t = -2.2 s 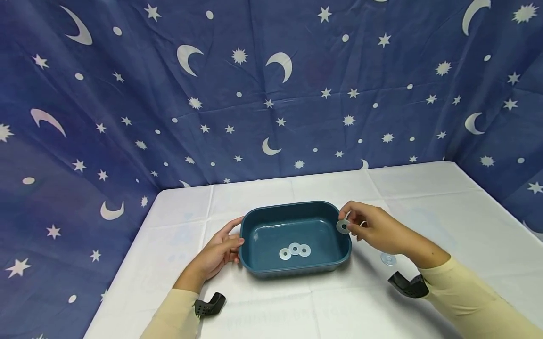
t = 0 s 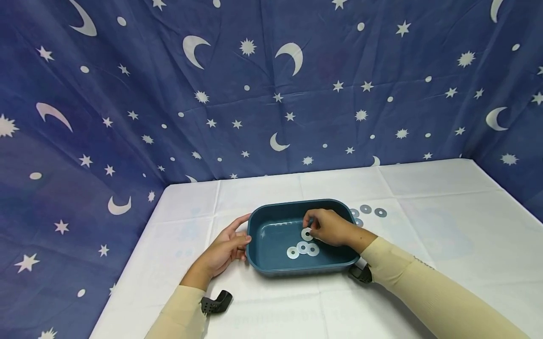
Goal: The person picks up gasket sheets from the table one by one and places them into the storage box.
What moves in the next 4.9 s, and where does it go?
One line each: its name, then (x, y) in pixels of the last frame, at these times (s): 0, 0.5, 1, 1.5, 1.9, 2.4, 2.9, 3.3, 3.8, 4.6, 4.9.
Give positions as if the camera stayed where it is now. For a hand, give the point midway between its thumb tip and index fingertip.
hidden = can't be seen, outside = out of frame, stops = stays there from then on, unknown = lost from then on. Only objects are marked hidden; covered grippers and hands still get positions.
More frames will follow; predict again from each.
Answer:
silver metal washer: (401, 260) (401, 260) (401, 260) (401, 260) (401, 260) (401, 260) (401, 260) (402, 259) (401, 260) (394, 260) (383, 253)
right hand: (307, 230) (307, 229) (307, 228) (322, 221) (360, 226) (392, 246) (399, 258) (400, 260) (400, 261) (392, 257) (383, 252)

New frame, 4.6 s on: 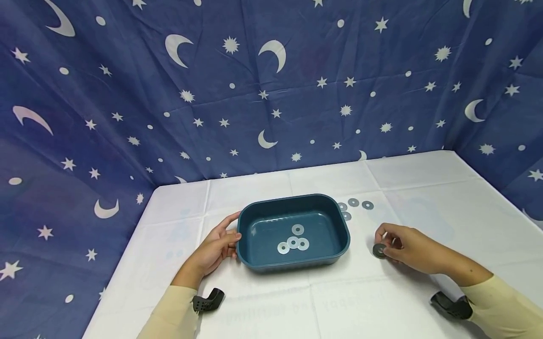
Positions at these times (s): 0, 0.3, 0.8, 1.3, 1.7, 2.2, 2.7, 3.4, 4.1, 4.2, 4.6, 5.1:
silver metal washer: (379, 250) (368, 244) (347, 233) (318, 225) (301, 232) (280, 241) (270, 248) stops
right hand: (378, 248) (369, 243) (346, 232) (319, 224) (301, 231) (280, 239) (269, 245) (271, 242) (265, 232) (266, 228) (295, 220) (333, 193)

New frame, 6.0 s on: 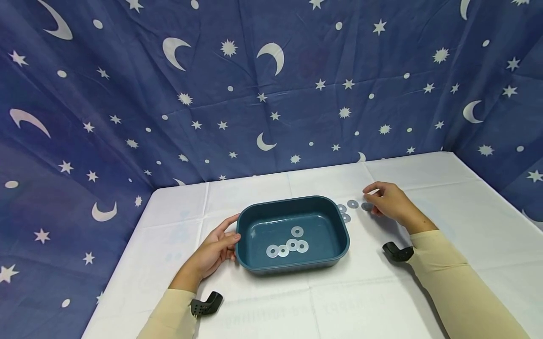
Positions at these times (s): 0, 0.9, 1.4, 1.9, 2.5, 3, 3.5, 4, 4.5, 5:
silver metal washer: (367, 206) (366, 206) (367, 208) (367, 208) (365, 209) (361, 206) (352, 203) (335, 213) (312, 228) (298, 242)
right hand: (363, 195) (366, 208) (367, 211) (367, 210) (366, 207) (362, 203) (354, 200) (336, 210) (313, 225) (297, 239)

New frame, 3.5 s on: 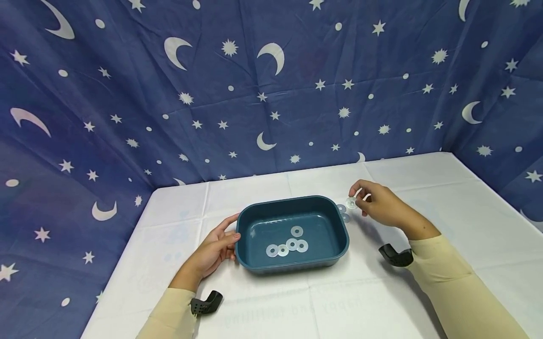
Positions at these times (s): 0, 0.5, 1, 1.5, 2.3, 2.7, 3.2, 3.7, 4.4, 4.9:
silver metal washer: (352, 202) (335, 212) (313, 227) (299, 241) (296, 252) stops
right hand: (354, 200) (335, 209) (313, 224) (297, 238) (295, 247) (295, 246) (296, 246) (291, 240) (327, 198) (343, 199)

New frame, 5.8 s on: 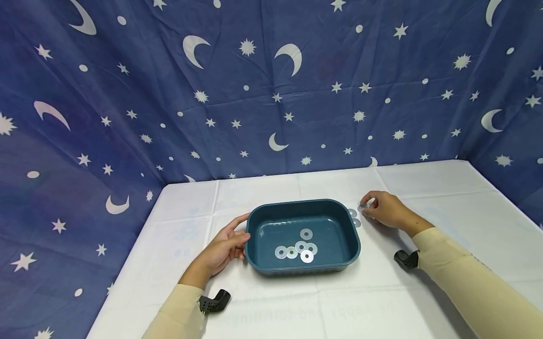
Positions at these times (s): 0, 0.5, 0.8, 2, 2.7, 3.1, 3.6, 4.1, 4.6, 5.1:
silver metal washer: (362, 208) (363, 208) (363, 209) (369, 212) (369, 218) (363, 221) (353, 223) (331, 227) (317, 229) (312, 234)
right hand: (361, 209) (362, 210) (362, 211) (369, 210) (369, 215) (364, 217) (352, 218) (331, 223) (316, 225) (312, 229)

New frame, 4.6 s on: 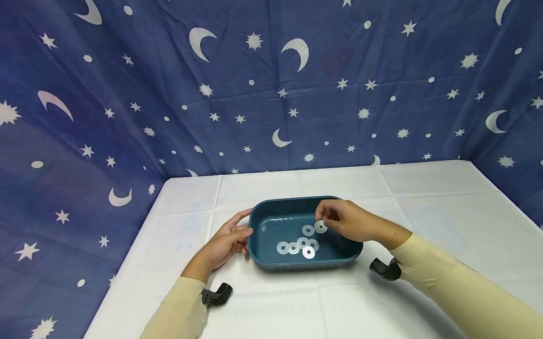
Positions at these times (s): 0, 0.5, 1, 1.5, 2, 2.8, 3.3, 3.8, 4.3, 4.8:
right hand: (320, 222) (315, 226) (315, 229) (315, 229) (315, 230) (324, 209) (351, 199) (359, 205) (358, 214) (357, 221)

